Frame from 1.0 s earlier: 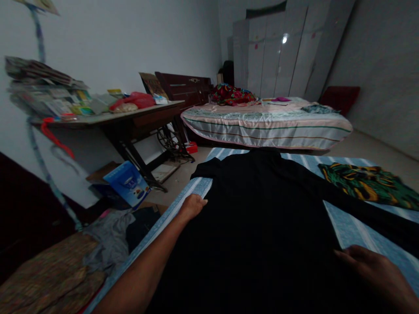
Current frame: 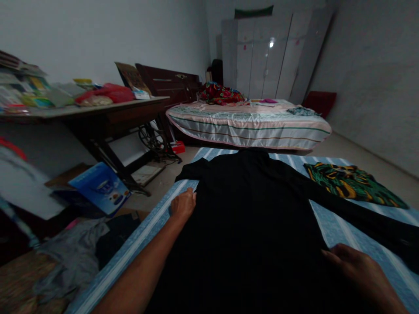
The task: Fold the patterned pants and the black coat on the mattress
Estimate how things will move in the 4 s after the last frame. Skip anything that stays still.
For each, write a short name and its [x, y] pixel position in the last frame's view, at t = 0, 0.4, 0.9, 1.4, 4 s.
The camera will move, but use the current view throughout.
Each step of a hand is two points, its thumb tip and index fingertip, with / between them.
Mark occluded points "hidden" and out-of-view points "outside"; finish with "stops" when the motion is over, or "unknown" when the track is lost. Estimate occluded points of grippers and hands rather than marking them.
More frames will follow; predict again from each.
black long-sleeved coat: [251, 218] [251, 218] [253, 216] [251, 206] [249, 200]
left hand: [195, 194]/[192, 194] [202, 196]/[205, 197] [211, 196]/[208, 192] [212, 187]/[209, 182] unknown
right hand: [324, 251]/[328, 262] [323, 250]/[327, 262] [322, 250]/[325, 262] [322, 244]/[324, 250] [302, 182]/[306, 191]

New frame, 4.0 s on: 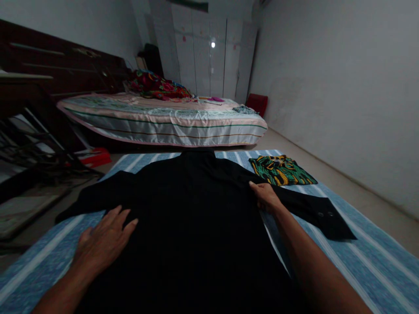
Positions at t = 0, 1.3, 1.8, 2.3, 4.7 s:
black long-sleeved coat: [195, 222] [195, 255] [192, 272] [183, 281] [175, 298]
right hand: [249, 185]/[254, 194] [259, 207]/[263, 203] outside outside outside

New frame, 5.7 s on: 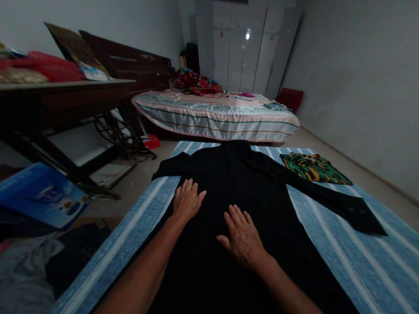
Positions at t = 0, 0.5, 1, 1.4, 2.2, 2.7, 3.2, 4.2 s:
left hand: [203, 191]/[197, 185] [203, 197]/[197, 187] [196, 207]/[192, 196] [193, 215]/[191, 202] [198, 204]/[194, 195] [196, 208]/[196, 202] [194, 210]/[197, 200] [183, 206]/[184, 197]
right hand: [218, 237]/[224, 214] [233, 220]/[240, 201] [262, 223]/[271, 207] [261, 230]/[268, 214] [265, 234]/[270, 217] [261, 230]/[262, 218] [183, 192]/[182, 195] [190, 191]/[193, 188]

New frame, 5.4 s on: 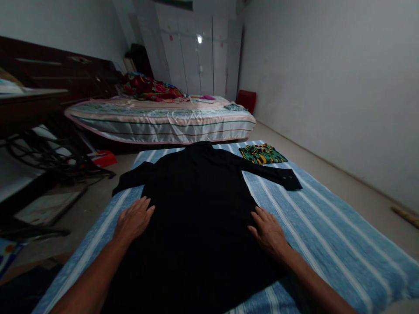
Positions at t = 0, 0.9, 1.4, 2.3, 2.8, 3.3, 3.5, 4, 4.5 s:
black long-sleeved coat: [198, 202] [200, 207] [201, 216] [198, 209] [198, 203] [198, 194] [198, 193] [201, 201] [201, 207]
left hand: [151, 209]/[149, 201] [132, 244]/[130, 232] [180, 273]/[182, 256] [225, 259]/[223, 230] [214, 205]/[215, 197] [211, 178]/[203, 173] unknown
right hand: [251, 227]/[252, 214] [286, 244]/[284, 231] [264, 258]/[258, 249] [233, 201]/[234, 191] [221, 195]/[222, 186] [222, 181]/[225, 174] [223, 181]/[225, 175] [225, 180]/[227, 175] [234, 195]/[234, 192]

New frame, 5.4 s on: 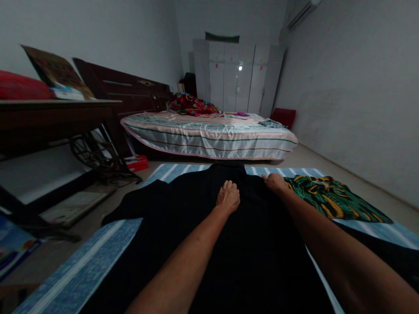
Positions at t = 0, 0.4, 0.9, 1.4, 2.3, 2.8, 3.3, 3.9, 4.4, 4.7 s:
black long-sleeved coat: [221, 240] [222, 240] [223, 243] [224, 244] [221, 241] [220, 240] [219, 241] [223, 252] [228, 283] outside
left hand: [238, 190]/[236, 188] [240, 192]/[238, 189] [245, 194]/[240, 187] [246, 194]/[240, 186] [245, 193]/[240, 185] [246, 191]/[240, 185] [246, 189]/[239, 183] [254, 203]/[247, 194] [272, 237]/[260, 218] [285, 280]/[269, 247]
right hand: [263, 175]/[268, 182] [267, 178]/[265, 176] [250, 174]/[254, 171] [246, 173]/[247, 173] [246, 185]/[245, 183] [256, 194]/[259, 192] [265, 210]/[268, 200] [268, 241]/[271, 222] [296, 287]/[295, 255] outside/[319, 297]

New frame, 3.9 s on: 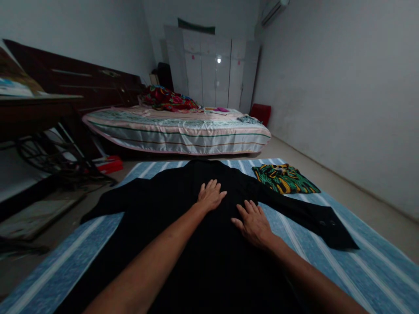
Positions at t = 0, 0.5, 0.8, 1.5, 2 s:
black long-sleeved coat: [198, 232] [200, 251] [202, 270] outside outside
left hand: [225, 192]/[220, 186] [236, 214]/[229, 203] [242, 241]/[234, 222] unknown
right hand: [233, 218]/[237, 205] [249, 244]/[252, 224] [262, 274]/[264, 247] unknown

